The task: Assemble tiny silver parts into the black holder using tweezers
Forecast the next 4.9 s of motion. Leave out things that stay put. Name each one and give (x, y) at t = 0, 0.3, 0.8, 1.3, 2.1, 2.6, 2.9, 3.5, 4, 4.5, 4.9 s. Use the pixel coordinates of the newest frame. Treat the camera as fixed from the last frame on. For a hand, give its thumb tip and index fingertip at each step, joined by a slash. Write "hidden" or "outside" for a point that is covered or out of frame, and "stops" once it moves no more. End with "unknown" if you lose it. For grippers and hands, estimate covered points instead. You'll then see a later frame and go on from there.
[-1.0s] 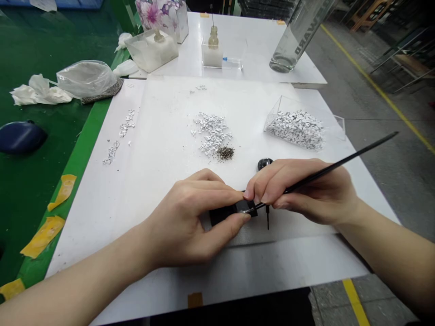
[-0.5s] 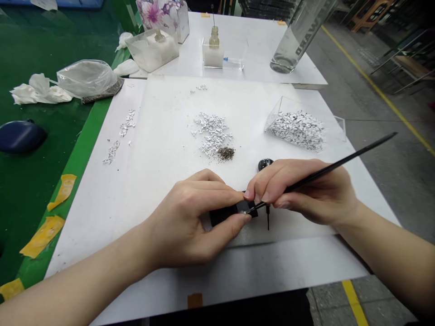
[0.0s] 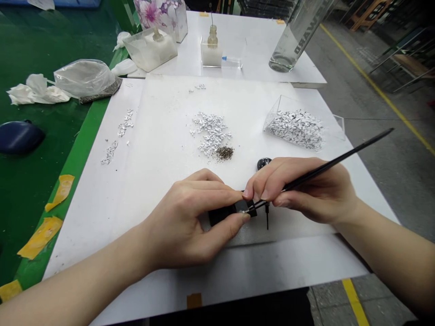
black tweezers: (310, 176) (313, 176) (314, 177) (313, 176) (325, 192) (326, 199) (315, 142) (283, 146) (283, 147) (307, 141) (327, 185)
flat black rectangular block: (227, 212) (227, 212) (227, 212) (227, 211) (227, 212) (228, 211) (232, 208) (233, 205) (233, 205) (233, 206) (223, 203)
small dark holder: (241, 206) (241, 207) (242, 206) (241, 206) (242, 207) (242, 207) (243, 207) (241, 206) (241, 207) (240, 206) (236, 197)
left hand: (244, 217)/(255, 217) (244, 216)/(255, 216) (245, 215)/(258, 217) (244, 217)/(261, 218) (246, 215)/(262, 220) (247, 213)/(262, 221) (244, 214)/(259, 208) (242, 211)/(263, 198) (241, 212)/(259, 201) (239, 211)/(256, 199) (237, 205)/(260, 203)
right hand: (273, 208)/(263, 204) (272, 210)/(262, 205) (271, 209)/(262, 206) (272, 210)/(262, 205) (274, 225)/(264, 221) (272, 227)/(261, 226) (286, 163)/(278, 166) (246, 157)/(240, 153) (246, 156)/(240, 152) (263, 153)/(259, 152) (269, 215)/(261, 213)

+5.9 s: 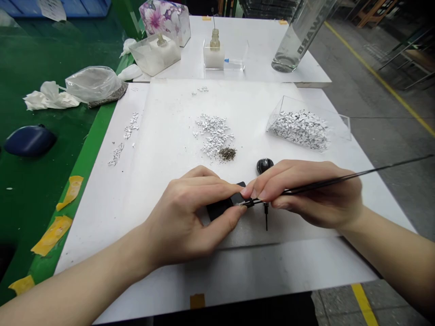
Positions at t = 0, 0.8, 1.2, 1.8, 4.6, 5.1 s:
black tweezers: (325, 183) (326, 186) (345, 192) (326, 191) (297, 195) (297, 195)
flat black rectangular block: (222, 206) (224, 205) (221, 203) (224, 191) (253, 260) (251, 258)
small dark holder: (237, 199) (237, 199) (238, 198) (238, 196) (270, 286) (278, 286)
left hand: (241, 206)/(257, 205) (241, 207)/(258, 207) (241, 207)/(254, 205) (239, 207)/(250, 198) (271, 299)/(286, 308) (271, 298)/(285, 308)
right hand: (268, 212)/(257, 207) (267, 214)/(258, 213) (269, 216)/(258, 213) (307, 165)/(293, 166) unknown

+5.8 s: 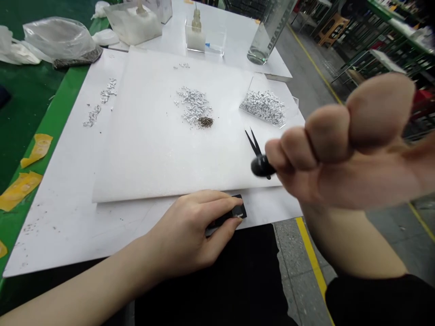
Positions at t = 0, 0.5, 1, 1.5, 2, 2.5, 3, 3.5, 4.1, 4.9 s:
black bulb-handled screwdriver: (262, 166) (250, 150) (248, 152) stops
flat black rectangular block: (224, 217) (216, 165) stops
small dark holder: (238, 212) (220, 153) stops
left hand: (238, 219)/(249, 211) (225, 163)/(235, 155) (217, 161)/(232, 153) (216, 159)/(229, 149) (216, 160)/(228, 152) (216, 161)/(229, 155) stops

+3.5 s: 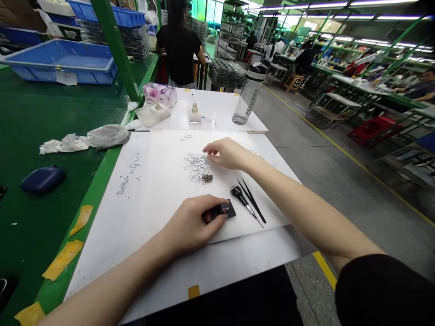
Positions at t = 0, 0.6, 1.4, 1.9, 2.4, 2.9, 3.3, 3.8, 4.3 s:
small dark holder: (224, 207) (225, 208) (225, 207) (224, 207) (220, 198) (216, 199) (218, 201) (221, 208) (222, 209)
left hand: (222, 215)/(231, 209) (222, 216)/(232, 209) (223, 215)/(232, 209) (223, 213)/(232, 205) (220, 206)/(226, 193) (219, 203)/(225, 195) (219, 208)/(226, 201) (222, 211)/(229, 206) (221, 213)/(229, 205)
right hand: (209, 155)/(206, 154) (207, 156)/(203, 156) (226, 160)/(221, 161) (243, 154)/(238, 147) (230, 191)/(223, 196) (223, 196)/(216, 199) (224, 203)/(222, 200) (249, 192)/(241, 177) (240, 190)/(235, 183)

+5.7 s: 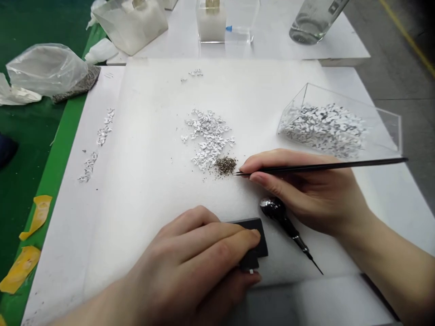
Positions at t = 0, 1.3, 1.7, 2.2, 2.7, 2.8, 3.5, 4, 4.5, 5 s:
flat black rectangular block: (247, 237) (245, 240) (245, 239) (245, 239) (247, 238) (246, 239) (227, 256) stops
small dark holder: (249, 263) (246, 262) (247, 262) (248, 263) (248, 262) (248, 262) (244, 254) stops
left hand: (249, 270)/(262, 245) (249, 271)/(264, 243) (249, 273)/(263, 245) (249, 272)/(260, 246) (251, 270)/(263, 244) (251, 267)/(263, 243) (244, 263)/(265, 259) (245, 267)/(263, 263) stops
right hand: (249, 178)/(240, 173) (250, 176)/(241, 173) (250, 179)/(240, 174) (248, 178)/(242, 175) (248, 179)/(240, 175) (248, 180)/(240, 175) (299, 290)/(282, 295) (287, 295)/(272, 302) (289, 299)/(275, 308) (287, 283)/(274, 302)

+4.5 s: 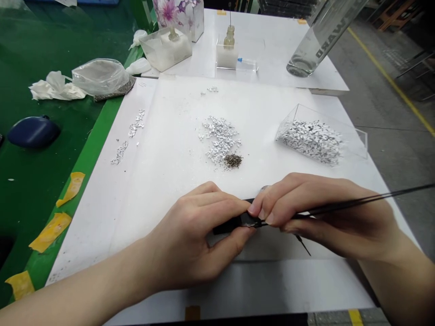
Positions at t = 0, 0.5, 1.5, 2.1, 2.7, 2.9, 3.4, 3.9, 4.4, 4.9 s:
black tweezers: (340, 205) (335, 201) (336, 196) (358, 249) (345, 211) (343, 212) (342, 206) (342, 203) (340, 222) (337, 249)
left hand: (248, 227)/(261, 224) (250, 227)/(262, 225) (249, 227)/(252, 233) (250, 226)/(262, 228) (248, 228)/(261, 231) (247, 227)/(258, 231) (249, 227)/(258, 234) (248, 226)/(255, 233) (247, 226)/(257, 233) (248, 228)/(260, 234)
right hand: (280, 235)/(270, 235) (279, 228)/(269, 229) (279, 226)/(267, 227) (286, 257)/(266, 255) (286, 237)/(272, 233) (286, 240)/(272, 235) (282, 235)/(270, 233) (283, 236)/(270, 232) (278, 242)/(266, 239) (270, 250)/(256, 252)

